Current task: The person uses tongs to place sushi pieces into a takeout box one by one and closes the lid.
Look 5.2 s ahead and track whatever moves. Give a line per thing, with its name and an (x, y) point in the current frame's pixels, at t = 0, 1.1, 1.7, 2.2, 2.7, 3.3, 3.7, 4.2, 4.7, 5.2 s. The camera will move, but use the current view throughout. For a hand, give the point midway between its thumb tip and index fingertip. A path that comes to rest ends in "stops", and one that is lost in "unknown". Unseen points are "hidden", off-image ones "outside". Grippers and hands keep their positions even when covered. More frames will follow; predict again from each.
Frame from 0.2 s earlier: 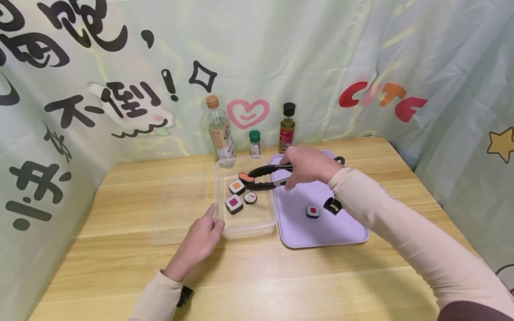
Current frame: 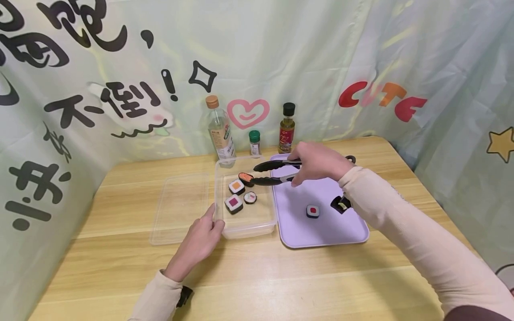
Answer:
black and steel tongs: (292, 170) (341, 167) (344, 174) (345, 176) (342, 172) (330, 169) (316, 170) (294, 175) (277, 185) (266, 196)
round orange roe sushi: hidden (307, 175) (308, 170) (309, 170) (305, 166) (287, 165) (273, 168) (254, 179) (240, 194) (233, 212)
right hand: (294, 174) (339, 174) (345, 179) (345, 183) (344, 177) (330, 174) (317, 175) (297, 179) (280, 191) (270, 202)

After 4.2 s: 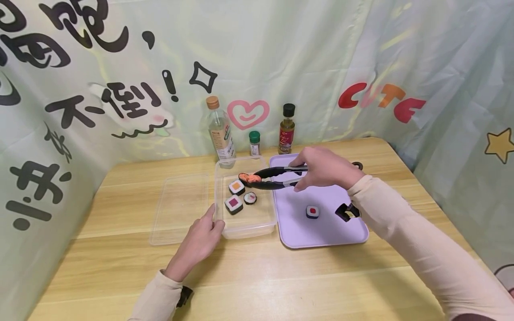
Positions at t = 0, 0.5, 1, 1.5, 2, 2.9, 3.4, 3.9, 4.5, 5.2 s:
black and steel tongs: (294, 176) (277, 186) (266, 196) (261, 201) (263, 201) (297, 183) (337, 189) (351, 208) (352, 216) (353, 205)
round orange roe sushi: (254, 179) (240, 195) (233, 212) (231, 219) stops
square sushi roll with red center: (312, 211) (312, 211) (312, 211) (312, 211) (312, 211) (312, 211) (312, 211) (312, 211) (311, 209) (311, 200)
right hand: (297, 179) (280, 191) (270, 202) (269, 208) (268, 205) (298, 187) (336, 194) (351, 214) (355, 220) (355, 209)

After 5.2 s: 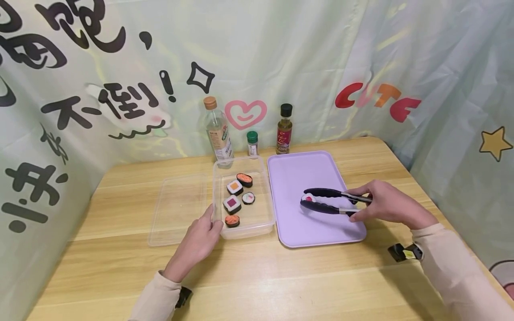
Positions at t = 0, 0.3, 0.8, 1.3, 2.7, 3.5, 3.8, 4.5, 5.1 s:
black and steel tongs: (350, 204) (347, 194) (336, 181) (313, 176) (274, 190) (280, 186) (291, 180) (333, 174) (357, 175)
square sushi roll with red center: (308, 200) (305, 190) (293, 179) (271, 180) (247, 207) (257, 209) stops
right hand: (353, 208) (350, 199) (339, 185) (313, 180) (281, 197) (284, 191) (295, 183) (333, 177) (355, 175)

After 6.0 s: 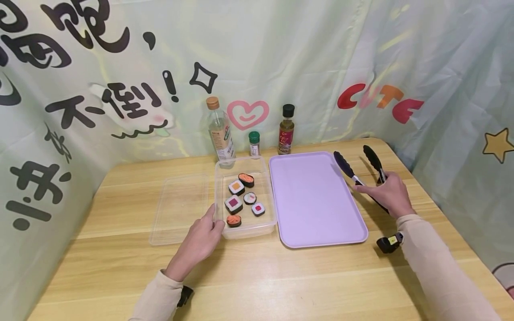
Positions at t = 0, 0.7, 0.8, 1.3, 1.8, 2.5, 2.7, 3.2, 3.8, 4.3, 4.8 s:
clear plastic box lid: (180, 210) (180, 210) (180, 210) (180, 210) (180, 210) (180, 210) (180, 210) (182, 210) (184, 215) (183, 222) (181, 221)
left hand: (220, 210) (220, 211) (220, 210) (216, 208) (192, 213) (158, 224) (156, 228) (154, 231) (153, 241) (153, 249) (150, 251)
right hand: (373, 181) (377, 184) (378, 184) (384, 180) (377, 179) (309, 208) (288, 222) (244, 260) (216, 258) (209, 251) (204, 249)

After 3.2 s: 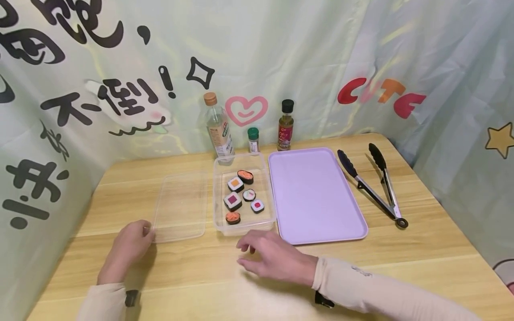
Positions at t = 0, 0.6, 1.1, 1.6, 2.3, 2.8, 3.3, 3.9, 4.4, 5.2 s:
clear plastic box lid: (181, 208) (182, 213) (181, 220) (178, 219) (184, 197) (206, 179) (230, 174) (239, 158) (238, 145) (243, 156)
left hand: (153, 229) (152, 238) (152, 247) (149, 249) (155, 231) (178, 213) (201, 207) (215, 166) (211, 158) (207, 157)
right hand: (242, 258) (214, 255) (208, 249) (202, 247) (216, 218) (241, 181) (261, 162) (272, 149) (276, 143) (279, 152)

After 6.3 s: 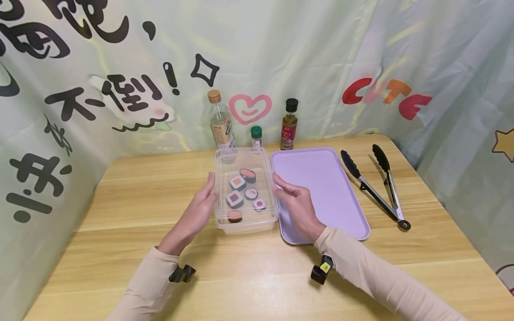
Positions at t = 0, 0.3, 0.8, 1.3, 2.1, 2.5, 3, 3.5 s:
left hand: (218, 181) (219, 185) (219, 189) (221, 191) (221, 194) (223, 190) (245, 181) (240, 172)
right hand: (278, 182) (276, 186) (275, 188) (275, 190) (276, 190) (274, 185) (255, 180) (254, 172)

